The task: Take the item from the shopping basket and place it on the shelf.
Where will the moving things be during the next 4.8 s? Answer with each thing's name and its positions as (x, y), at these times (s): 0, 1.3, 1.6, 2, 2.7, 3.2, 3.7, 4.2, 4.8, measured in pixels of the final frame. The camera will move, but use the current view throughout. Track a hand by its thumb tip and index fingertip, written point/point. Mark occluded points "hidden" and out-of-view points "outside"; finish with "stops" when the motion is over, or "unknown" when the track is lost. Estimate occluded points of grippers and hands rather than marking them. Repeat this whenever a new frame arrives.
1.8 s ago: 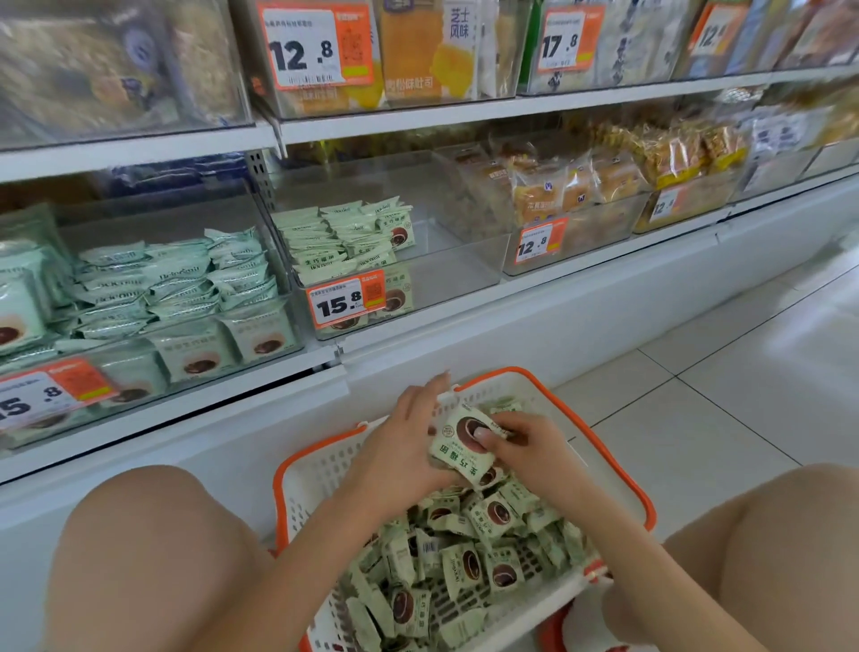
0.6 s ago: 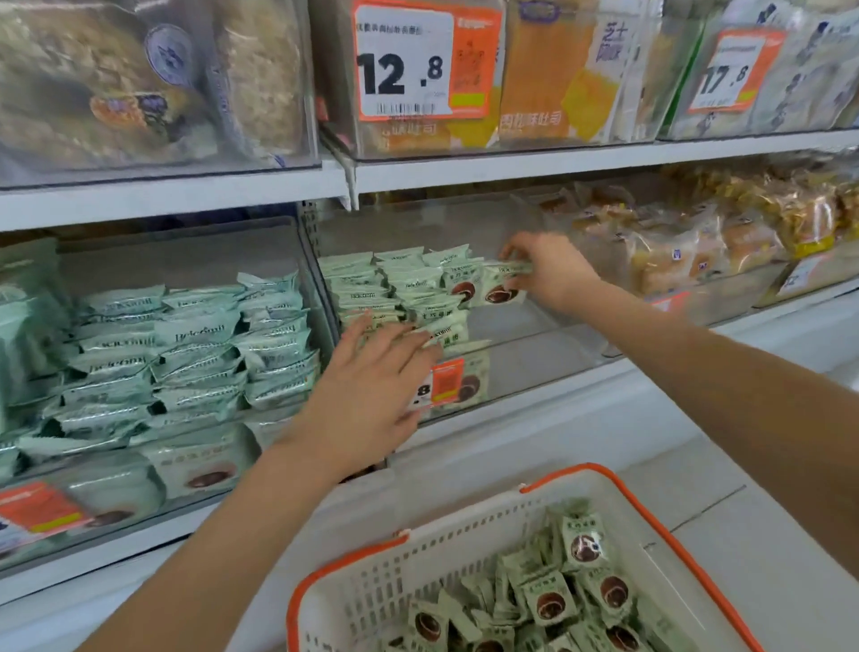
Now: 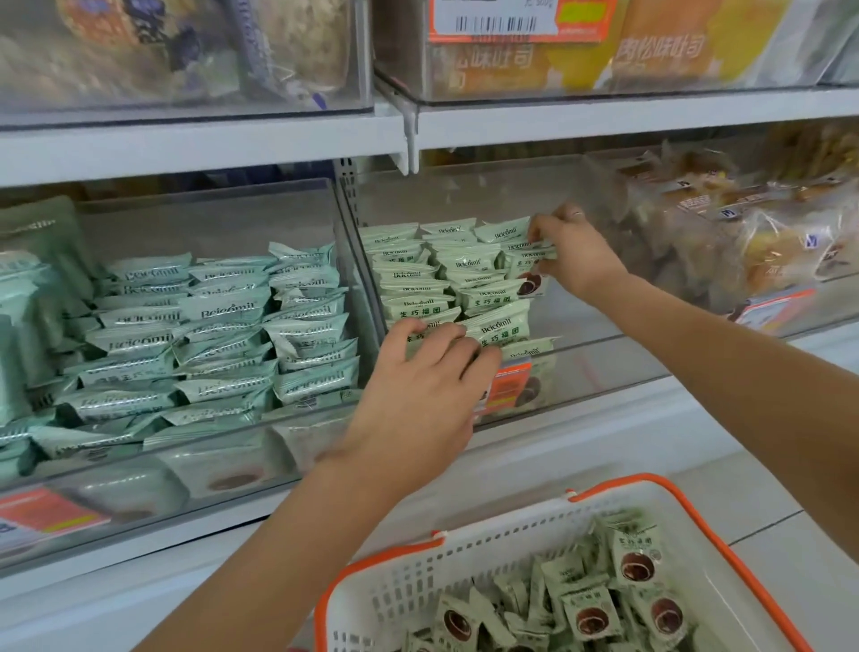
pale green snack packets: hidden hidden hidden hidden outside outside (722, 317) (546, 282) (541, 286)
left hand: (462, 412)/(478, 355) (564, 521)/(605, 501) outside outside outside/(596, 569) outside (508, 399)/(497, 366) (451, 418)/(458, 359) (450, 417)/(452, 362)
right hand: (545, 267)/(534, 244) (665, 528)/(637, 486) outside outside/(652, 645) outside/(703, 646) outside (692, 329)/(726, 282) (553, 291)/(560, 265) (542, 292)/(561, 232)

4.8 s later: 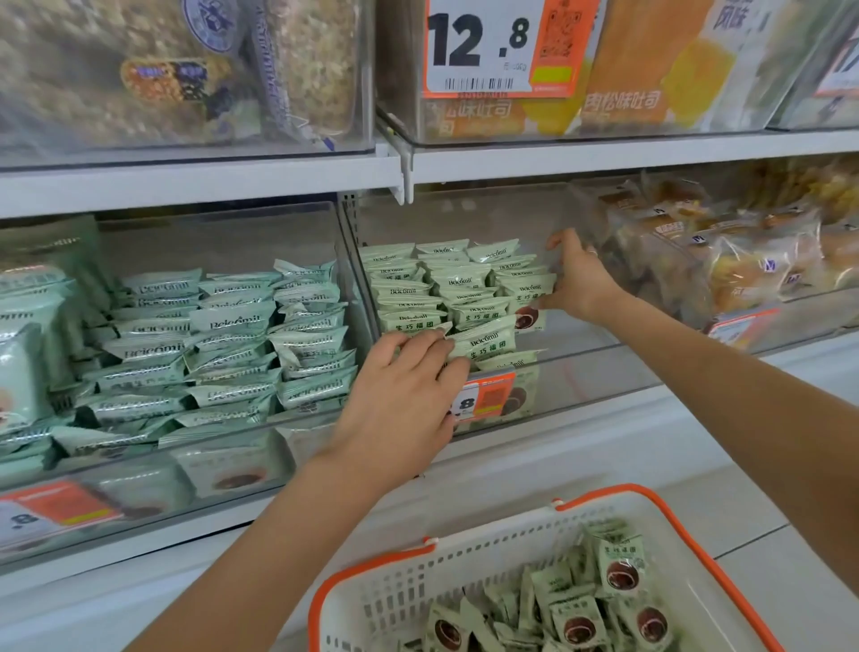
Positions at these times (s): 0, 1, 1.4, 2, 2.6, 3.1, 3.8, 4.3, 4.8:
pale green snack packets: hidden outside outside outside (600, 282) (529, 317) stops
left hand: (441, 424)/(444, 371) outside outside (605, 625)/(590, 628) (496, 408)/(491, 334) (475, 412)/(488, 344) (472, 410)/(488, 343) (545, 546)/(570, 522) outside
right hand: (530, 309)/(547, 253) outside/(596, 637) outside outside/(600, 547) (559, 279)/(598, 250) (533, 312)/(533, 292) (547, 338)/(541, 310) (651, 531)/(640, 489) outside

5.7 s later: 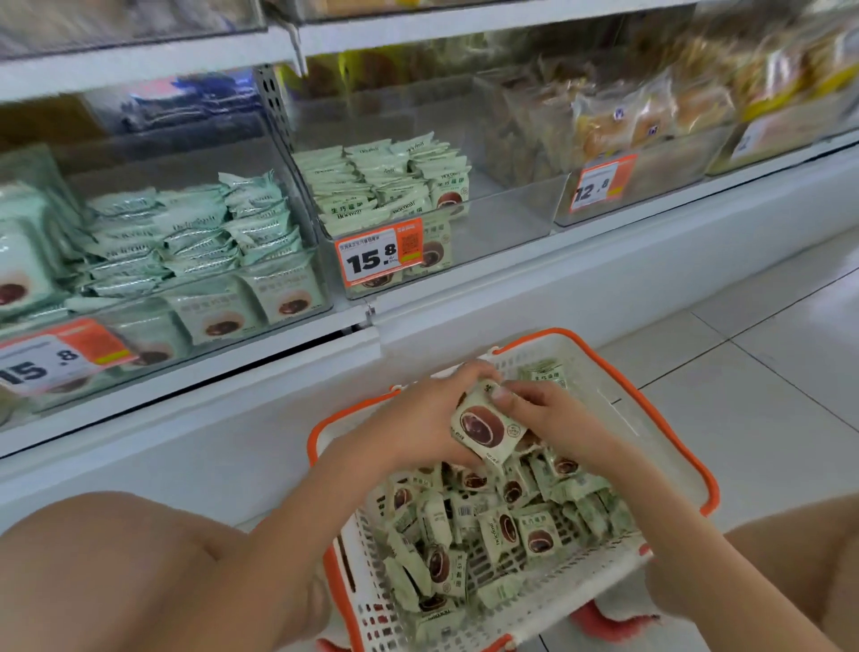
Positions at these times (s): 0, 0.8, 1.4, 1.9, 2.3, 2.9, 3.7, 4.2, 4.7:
pale green snack packets: (485, 425) (486, 158) (463, 207) (463, 212) (465, 213) (463, 222) (459, 203) stops
pale green snack packets: hidden hidden hidden hidden hidden hidden hidden (512, 435) (480, 394)
left hand: (494, 468)/(505, 372) (384, 295)/(388, 228) (379, 279)/(397, 234) (387, 266)/(396, 229) (408, 240)/(409, 202) (420, 247)/(412, 209) (459, 337)/(473, 319) (450, 464)/(461, 458) (486, 424)/(486, 342)
right hand: (486, 390)/(478, 413) (472, 151)/(467, 125) (456, 207)/(452, 170) (428, 196)/(428, 189) (444, 186)/(434, 185) (452, 213)/(437, 218) (539, 275)/(526, 268) (538, 444)/(507, 400) (473, 390)/(471, 373)

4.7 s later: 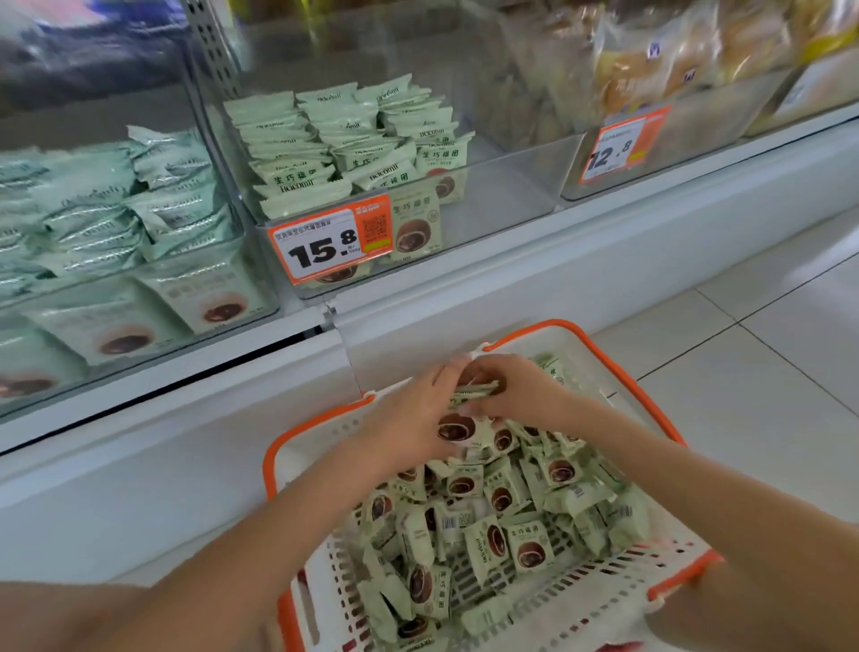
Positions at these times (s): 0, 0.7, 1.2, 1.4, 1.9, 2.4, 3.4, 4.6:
pale green snack packets: (464, 411) (417, 343) (459, 134) (450, 156) (448, 177) stops
pale green snack packets: hidden hidden hidden hidden hidden hidden (411, 471) (482, 113)
left hand: (471, 447)/(473, 346) (406, 398)/(393, 275) (321, 266)/(315, 210) (323, 259)/(316, 208) (322, 261)/(317, 206) (390, 395)/(427, 386) (398, 461)/(418, 439) (331, 256)/(325, 217)
right hand: (456, 408)/(454, 385) (418, 301)/(409, 284) (467, 131)/(456, 104) (460, 165)/(447, 137) (454, 185)/(455, 124) (524, 394)/(499, 383) (436, 496)/(409, 443) (484, 106)/(478, 82)

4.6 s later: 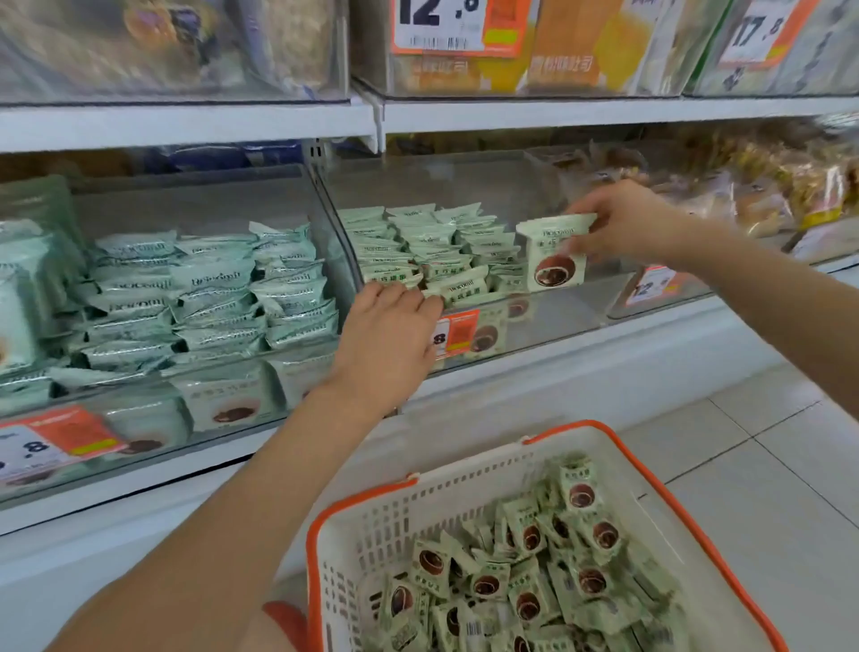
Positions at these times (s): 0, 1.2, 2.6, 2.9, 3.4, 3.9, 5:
pale green snack packets: (554, 251) (526, 310) stops
pale green snack packets: hidden hidden hidden hidden hidden (502, 614) (599, 436)
left hand: (421, 353)/(422, 321) (412, 344)/(430, 309) (406, 361)/(425, 317) (413, 347)/(438, 294) (444, 543)/(464, 526) (446, 620)/(444, 595) (600, 479)/(597, 460)
right hand: (561, 250)/(555, 231) (551, 271)/(542, 287) (524, 294)/(511, 289) (537, 267)/(523, 252) (527, 564)/(512, 542) (508, 638)/(489, 581) (596, 462)/(582, 409)

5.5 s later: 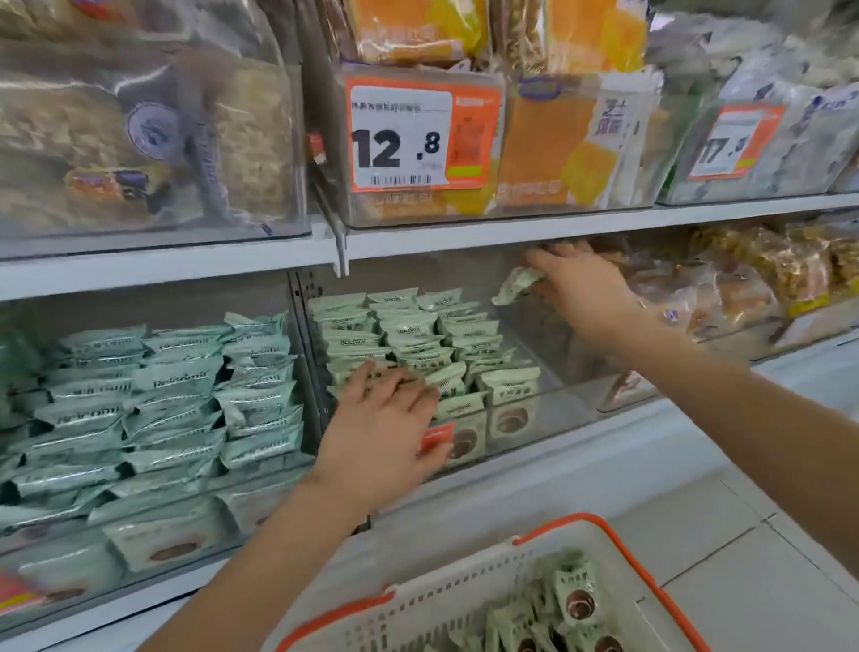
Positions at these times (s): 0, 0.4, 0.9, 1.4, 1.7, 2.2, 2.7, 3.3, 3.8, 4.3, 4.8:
pale green snack packets: (517, 285) (495, 290) (476, 294) (479, 298) hidden hidden hidden hidden hidden hidden hidden
pale green snack packets: hidden hidden hidden hidden hidden hidden outside outside (624, 516) (560, 315) (553, 328)
left hand: (444, 447)/(422, 416) (442, 440)/(430, 410) (437, 444)/(428, 413) (438, 442)/(428, 412) (438, 446)/(427, 401) outside/(488, 643) outside outside (627, 570)/(614, 462) (524, 315)/(511, 318) (499, 315)/(491, 310)

